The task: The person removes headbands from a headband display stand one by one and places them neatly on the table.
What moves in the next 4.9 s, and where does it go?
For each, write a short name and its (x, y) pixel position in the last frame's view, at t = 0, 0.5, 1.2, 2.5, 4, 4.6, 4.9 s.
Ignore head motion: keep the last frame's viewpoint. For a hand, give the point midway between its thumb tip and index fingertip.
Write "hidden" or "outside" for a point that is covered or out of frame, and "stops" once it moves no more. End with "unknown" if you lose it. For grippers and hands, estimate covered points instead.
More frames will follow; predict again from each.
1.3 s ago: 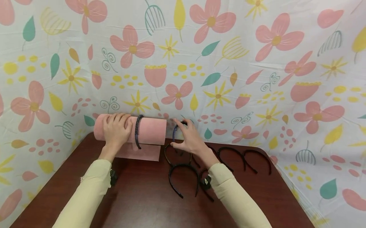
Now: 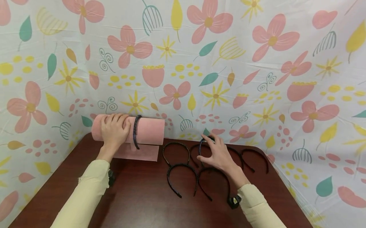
dark headband: (205, 151) (216, 162) (231, 177) (243, 184) stops
right hand: (206, 146) (216, 156) (230, 169) (237, 175) (205, 148) (189, 141) (180, 138)

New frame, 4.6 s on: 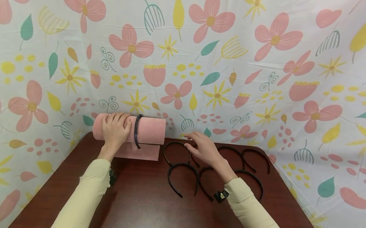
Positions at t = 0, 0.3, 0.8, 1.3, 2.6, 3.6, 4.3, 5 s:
dark toothed headband: (137, 131) (137, 131) (137, 131) (137, 131) (139, 130) (153, 130) (155, 131) (163, 131)
right hand: (190, 141) (181, 138) (166, 131) (150, 129) (143, 129) (156, 130) (159, 131) (165, 131)

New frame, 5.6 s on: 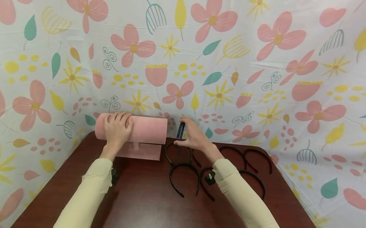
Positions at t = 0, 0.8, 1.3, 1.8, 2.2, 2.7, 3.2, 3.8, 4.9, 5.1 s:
dark toothed headband: (181, 132) (199, 138) (211, 144) (225, 150) (236, 156) (252, 166) (265, 177) (273, 184) (276, 188) (276, 189)
right hand: (184, 131) (202, 137) (214, 140) (229, 145) (239, 150) (254, 159) (264, 169) (269, 173) (270, 177) (270, 178)

